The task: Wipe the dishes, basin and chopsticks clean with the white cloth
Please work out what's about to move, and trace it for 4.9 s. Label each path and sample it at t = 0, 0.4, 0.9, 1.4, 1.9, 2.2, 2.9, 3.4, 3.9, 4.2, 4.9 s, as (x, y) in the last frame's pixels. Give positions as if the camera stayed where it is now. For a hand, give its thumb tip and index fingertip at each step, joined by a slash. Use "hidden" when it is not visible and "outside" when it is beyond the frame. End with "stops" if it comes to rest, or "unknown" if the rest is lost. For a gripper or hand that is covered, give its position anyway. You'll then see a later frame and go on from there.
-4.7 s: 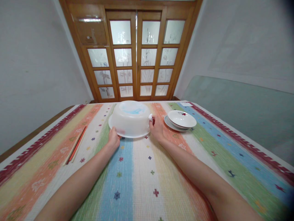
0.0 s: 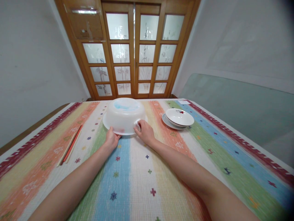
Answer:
small white cloth: (137, 122) (138, 121) (135, 119) (137, 119) (136, 122) (136, 122) (136, 121) (142, 119) (131, 124) (138, 122) (139, 119)
left hand: (112, 127)/(116, 123) (112, 125)/(115, 122) (122, 128)/(123, 123) (121, 128)/(123, 126) (120, 126)/(119, 122) (120, 128)/(120, 124) (119, 127)/(118, 122) (110, 123)/(109, 118) (119, 127)/(120, 123) (117, 126)/(117, 122) (114, 126)/(115, 122)
right hand: (136, 128)/(138, 126) (138, 126)/(139, 126) (134, 126)/(135, 121) (138, 124)/(138, 120) (137, 127)/(137, 126) (138, 125)/(139, 126) (137, 127)/(138, 127) (144, 124)/(143, 122) (135, 129)/(134, 128) (141, 127)/(139, 126) (140, 125)/(138, 121)

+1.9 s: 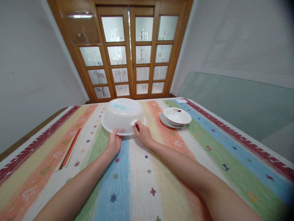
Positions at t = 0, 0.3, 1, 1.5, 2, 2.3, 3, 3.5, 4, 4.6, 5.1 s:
small white cloth: (134, 123) (135, 123) (134, 122) (141, 120) (130, 125) (136, 123) (137, 120) (138, 116) (132, 124) (135, 123) (138, 121)
left hand: (118, 128)/(118, 124) (119, 130)/(119, 125) (117, 128)/(116, 124) (108, 125)/(108, 120) (117, 129)/(118, 125) (115, 128)/(116, 124) (112, 128)/(114, 124) (106, 125)/(109, 122) (119, 130)/(118, 125) (113, 129)/(112, 124) (112, 129)/(111, 124)
right hand: (135, 127)/(135, 127) (136, 126)/(137, 127) (135, 127)/(136, 128) (142, 125)/(141, 122) (134, 130)/(132, 129) (139, 128)/(137, 127) (138, 126)/(136, 122) (139, 123)/(138, 119) (132, 129)/(131, 125) (135, 129)/(135, 128) (139, 127)/(139, 125)

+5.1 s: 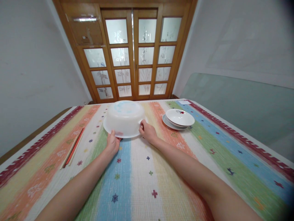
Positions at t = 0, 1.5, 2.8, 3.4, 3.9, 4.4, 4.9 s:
small white cloth: (141, 122) (136, 124) (136, 124) (136, 124) (142, 114) (147, 113) (143, 114)
left hand: (114, 129)/(113, 125) (118, 130)/(117, 125) (121, 131)/(118, 126) (126, 133)/(122, 127) stops
right hand: (141, 128)/(141, 126) (136, 132)/(135, 130) (136, 131)/(135, 130) (135, 132)/(134, 132) (141, 122)/(140, 116) (144, 118)/(147, 113) (143, 119)/(144, 114)

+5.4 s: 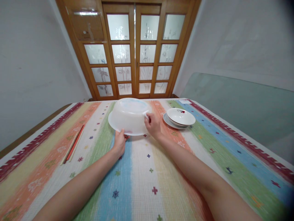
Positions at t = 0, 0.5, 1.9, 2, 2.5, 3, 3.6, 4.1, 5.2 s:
translucent white plastic basin: (130, 117) (125, 115) (129, 114) (128, 115) (126, 115) (128, 115) (128, 116) (130, 116) (125, 114)
small white cloth: (146, 114) (136, 120) (133, 122) (137, 120) (139, 119) (136, 122) (139, 119) (149, 111) (134, 121)
left hand: (125, 130)/(124, 126) (124, 127)/(123, 123) (127, 128)/(125, 123) (123, 126)/(122, 123) (122, 127)/(120, 123) (123, 126)/(121, 123) (119, 125)/(119, 124) (119, 124)/(119, 122) (125, 127)/(128, 126)
right hand: (146, 119)/(146, 116) (136, 127)/(135, 124) (133, 130)/(132, 126) (137, 126)/(137, 124) (141, 125)/(139, 122) (134, 129)/(135, 126) (140, 126)/(138, 124) (150, 117)/(149, 111) (136, 128)/(135, 126)

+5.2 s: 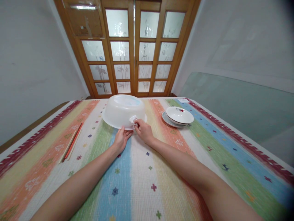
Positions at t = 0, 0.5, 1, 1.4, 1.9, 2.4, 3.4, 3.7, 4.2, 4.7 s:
translucent white plastic basin: (124, 112) (125, 113) (125, 113) (128, 115) (130, 115) (130, 116) (128, 114) (123, 114) stops
small white cloth: (133, 119) (146, 115) (136, 119) (149, 114) (136, 112) (152, 114) (133, 122) (144, 115) (137, 119) (134, 120)
left hand: (124, 126)/(128, 124) (113, 124)/(118, 120) (119, 126)/(124, 122) (117, 125)/(121, 122) (122, 126)/(126, 123) (117, 125)/(122, 122) (117, 125)/(122, 122) (106, 122)/(110, 119) (122, 126)/(121, 122) (121, 126)/(121, 123)
right hand: (136, 126)/(135, 124) (146, 120)/(145, 118) (139, 126)/(137, 124) (149, 120)/(148, 119) (137, 120)/(134, 115) (153, 116)/(152, 115) (138, 128)/(136, 127) (144, 121)/(145, 119) (137, 126)/(137, 125) (134, 128)/(134, 125)

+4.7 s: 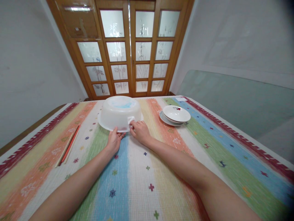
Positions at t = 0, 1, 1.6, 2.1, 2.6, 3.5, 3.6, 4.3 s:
translucent white plastic basin: (121, 114) (120, 113) (124, 113) (126, 114) (127, 114) (122, 113) stops
small white cloth: (131, 120) (134, 117) (141, 110) (141, 109) (135, 114) (129, 118) (127, 120) (144, 111)
left hand: (118, 127)/(118, 124) (122, 127)/(124, 124) (125, 128)/(126, 125) (124, 128)/(125, 125) (122, 128)/(122, 124) (125, 128)/(124, 126) (126, 131)/(125, 126) (116, 129)/(116, 121)
right hand: (131, 128)/(131, 126) (134, 125)/(133, 123) (140, 113)/(141, 106) (138, 116)/(139, 107) (132, 123)/(132, 113) (129, 129)/(127, 125) (127, 130)/(125, 126) (145, 117)/(145, 117)

